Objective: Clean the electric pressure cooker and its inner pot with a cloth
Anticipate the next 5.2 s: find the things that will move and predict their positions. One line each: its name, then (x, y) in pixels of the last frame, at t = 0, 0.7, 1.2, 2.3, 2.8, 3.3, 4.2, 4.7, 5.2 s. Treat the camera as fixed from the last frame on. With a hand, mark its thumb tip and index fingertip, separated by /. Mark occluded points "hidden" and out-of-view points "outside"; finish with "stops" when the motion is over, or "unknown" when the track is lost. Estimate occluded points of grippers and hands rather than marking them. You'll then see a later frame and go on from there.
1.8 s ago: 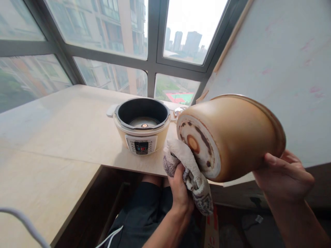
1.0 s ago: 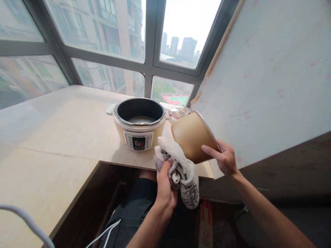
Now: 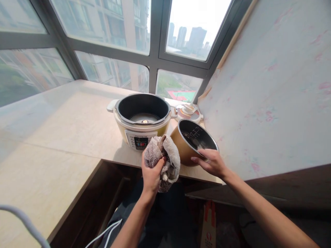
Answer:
gold inner pot with black lining: (194, 143) (189, 146) (189, 146) (180, 142) (180, 142) (180, 142) (180, 142) (190, 145) (186, 140)
gray and white patterned cloth: (163, 160) (149, 166) (150, 167) (213, 156) (193, 130) (190, 141) (183, 171) (213, 189) (203, 172)
cream electric pressure cooker body: (143, 121) (143, 121) (143, 121) (143, 121) (143, 121) (138, 120) (121, 121) stops
left hand: (164, 156)/(152, 147) (148, 161)/(138, 155) (149, 161)/(139, 155) (184, 145)/(207, 134) (98, 111)/(97, 109) (112, 107)/(110, 110) (154, 153)/(160, 145) (180, 154)/(166, 142) (173, 150)/(169, 139)
right hand: (193, 157)/(199, 162) (186, 162)/(191, 166) (186, 163)/(189, 167) (205, 150)/(210, 136) (193, 119)/(193, 120) unknown

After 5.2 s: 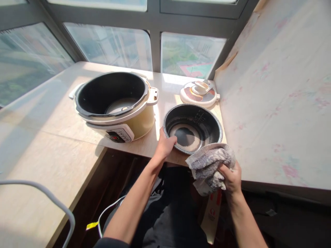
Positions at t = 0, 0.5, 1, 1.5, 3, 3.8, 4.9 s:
gold inner pot with black lining: (192, 130) (192, 131) (191, 129) (188, 129) (181, 135) (180, 141) (178, 142)
gray and white patterned cloth: (209, 167) (214, 170) (218, 179) (204, 165) (218, 153) (224, 159) (208, 175)
left hand: (175, 141)/(172, 127) (175, 140)/(167, 125) (195, 152)/(194, 154) (191, 137)/(191, 142) (175, 149)/(178, 152) (168, 162)/(173, 165) (156, 150)/(161, 152)
right hand: (216, 162)/(221, 156) (219, 164)/(222, 160) (222, 175)/(228, 167) (198, 169)/(209, 156) (216, 150)/(237, 136) (228, 149)/(227, 146) (218, 167)/(220, 159)

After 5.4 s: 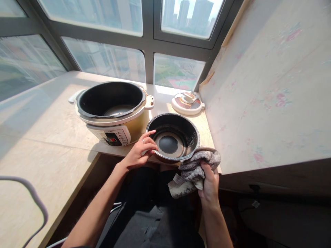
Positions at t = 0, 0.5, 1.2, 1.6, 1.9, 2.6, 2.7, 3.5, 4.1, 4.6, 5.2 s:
gold inner pot with black lining: (172, 139) (171, 139) (172, 138) (175, 138) (177, 150) (183, 140) (183, 138) (185, 141) (188, 155) (184, 138) (179, 132)
gray and white patterned cloth: (195, 171) (195, 170) (209, 172) (194, 161) (206, 149) (220, 143) (219, 141) (230, 144) (243, 146) (220, 162) (212, 163)
left hand: (153, 150)/(159, 153) (151, 150)/(160, 147) (182, 152)/(179, 158) (179, 146)/(180, 148) (170, 143)/(171, 148) (145, 123)/(142, 137) (144, 121)/(142, 135) (145, 123)/(146, 137) (146, 129)/(148, 148) (161, 133)/(158, 148) (166, 137)/(160, 149)
right hand: (202, 160)/(204, 156) (202, 160)/(204, 157) (215, 166)/(221, 159) (184, 168)/(198, 151) (204, 148)/(216, 130) (221, 120)/(216, 123) (222, 120)/(208, 123) unknown

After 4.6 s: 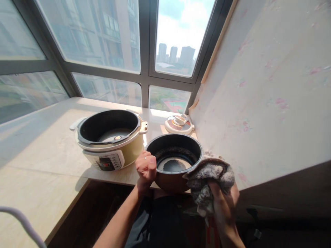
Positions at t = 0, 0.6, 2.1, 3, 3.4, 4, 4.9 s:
gold inner pot with black lining: (174, 161) (170, 155) (170, 154) (167, 158) (167, 159) (168, 158) (172, 158)
gray and white patterned cloth: (209, 183) (203, 185) (203, 175) (200, 181) (198, 184) (202, 187) (206, 190)
left hand: (153, 157)/(151, 172) (158, 161)/(152, 173) (161, 162)/(154, 170) (154, 165)/(149, 174) (153, 163)/(148, 173) (185, 179)/(185, 167) (175, 173)/(173, 179)
right hand: (208, 175)/(216, 168) (204, 176)/(211, 169) (203, 161)/(202, 162) unknown

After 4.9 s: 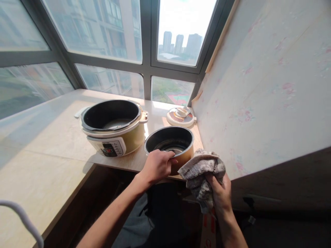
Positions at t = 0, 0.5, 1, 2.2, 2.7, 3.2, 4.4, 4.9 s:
gold inner pot with black lining: (170, 147) (169, 144) (162, 149) (161, 154) (166, 156) (172, 157) (171, 151) (171, 151)
gray and white patterned cloth: (202, 176) (180, 171) (177, 152) (199, 157) hidden hidden (181, 162) (180, 164)
left hand: (173, 160)/(170, 165) (166, 156)/(165, 161) (155, 141)/(141, 154) (144, 143)/(136, 156) (152, 152)/(143, 162) (169, 170)/(156, 175) (173, 166)/(163, 169) (173, 166)/(164, 169)
right hand: (206, 171)/(209, 162) (177, 176)/(183, 158) (183, 150)/(182, 136) (204, 145)/(200, 146) unknown

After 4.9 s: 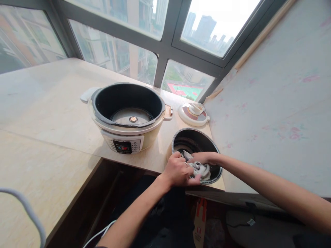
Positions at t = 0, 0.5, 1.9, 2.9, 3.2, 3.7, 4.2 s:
gray and white patterned cloth: (198, 168) (185, 153) (196, 160) (192, 168) (200, 177) (183, 159) (195, 167)
left hand: (199, 174)/(187, 175) (193, 168)/(195, 156) (180, 164)/(174, 143) (186, 166)/(170, 144) (174, 156)/(172, 144) stops
right hand: (186, 167)/(192, 164) (176, 150)/(177, 154) (201, 149)/(191, 148) (185, 163)/(179, 162) (195, 169)/(190, 171) (181, 146)/(178, 145) (192, 163)/(192, 160)

